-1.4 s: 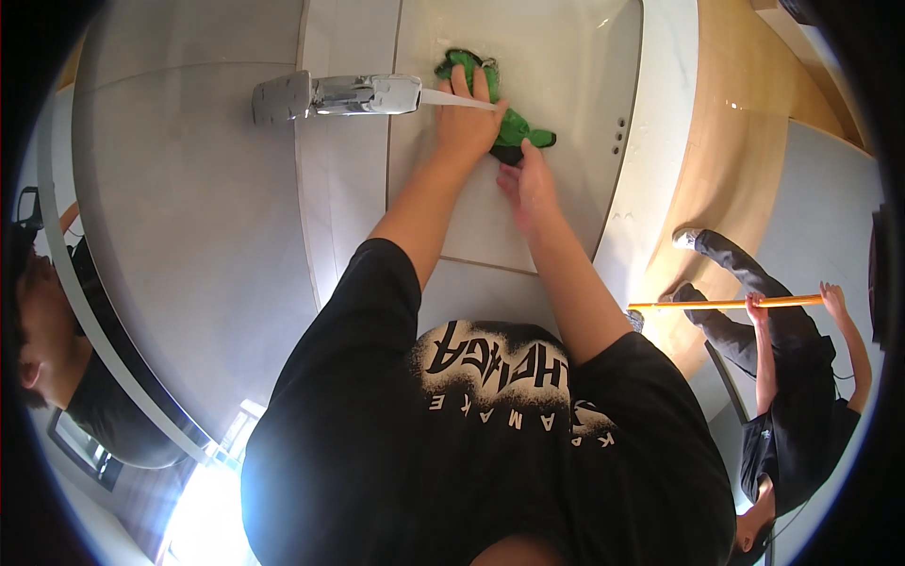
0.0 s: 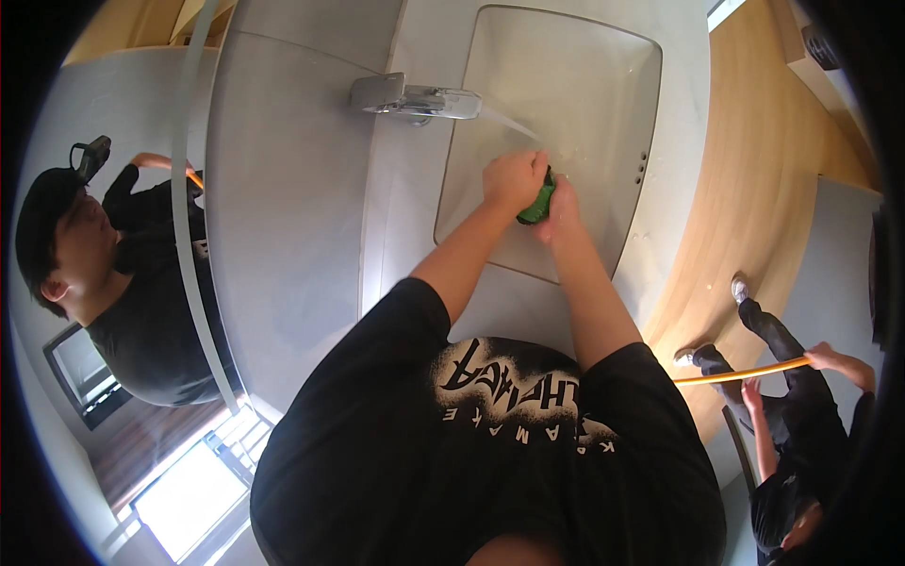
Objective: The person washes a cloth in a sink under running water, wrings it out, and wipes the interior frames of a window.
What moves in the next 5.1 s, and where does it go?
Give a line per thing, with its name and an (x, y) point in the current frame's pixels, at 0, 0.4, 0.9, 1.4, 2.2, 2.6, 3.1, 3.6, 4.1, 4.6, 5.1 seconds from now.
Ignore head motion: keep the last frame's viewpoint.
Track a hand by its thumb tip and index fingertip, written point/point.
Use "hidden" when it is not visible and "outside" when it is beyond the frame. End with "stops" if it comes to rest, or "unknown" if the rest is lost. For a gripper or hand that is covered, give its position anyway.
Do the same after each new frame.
green and black cloth: (537, 195) (551, 201) (547, 169) (545, 117) (557, 126) (549, 127) (543, 124) (534, 105) (483, 59) (533, 119) (587, 274)
chrome faucet lever: (420, 99) (420, 99) (421, 78) (413, 144) stops
left hand: (551, 159)/(536, 168) (531, 187)/(520, 155) (469, 103)/(424, 61) (542, 105)/(527, 83) (546, 83)/(539, 97) (551, 111)/(542, 105) (536, 87)/(522, 92) (525, 105)/(519, 87) (476, 28)/(455, 15) (533, 149)/(534, 101) (579, 275)/(578, 250)
right hand: (557, 163)/(534, 166) (559, 170)/(550, 173) (555, 144)/(554, 146) (550, 132)/(553, 152) (568, 113)/(558, 120) (566, 110)/(549, 115) (555, 113)/(544, 128) (533, 137)/(542, 88) (499, 93)/(507, 65) (544, 134)/(535, 117) (594, 296)/(608, 243)

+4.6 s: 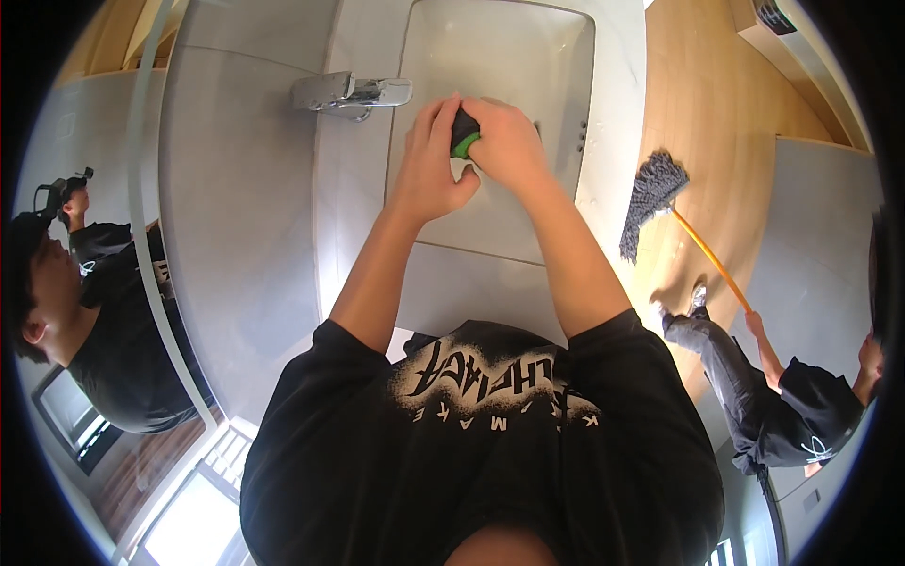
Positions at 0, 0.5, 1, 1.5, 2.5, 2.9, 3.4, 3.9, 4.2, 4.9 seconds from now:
green and black cloth: (464, 134) (529, 282) (557, 347) (487, 286) (490, 312) (489, 286) (485, 287) (513, 319) (508, 274) (508, 282)
left hand: (466, 164)/(462, 117) (521, 284)/(517, 260) (518, 323)/(534, 313) (474, 292)/(472, 282) (478, 307)/(484, 302) (488, 303)/(486, 298) (486, 307)/(475, 269) (505, 295)/(517, 291) (498, 287)/(490, 279) (502, 288)/(495, 276)
right hand: (476, 148)/(465, 132) (539, 301)/(546, 251) (553, 367)/(545, 355) (503, 300)/(507, 285) (495, 331)/(498, 314) (507, 275)/(502, 269) (506, 291)/(495, 281) (512, 338)/(508, 329) (529, 283)/(525, 274) (517, 297)/(516, 276)

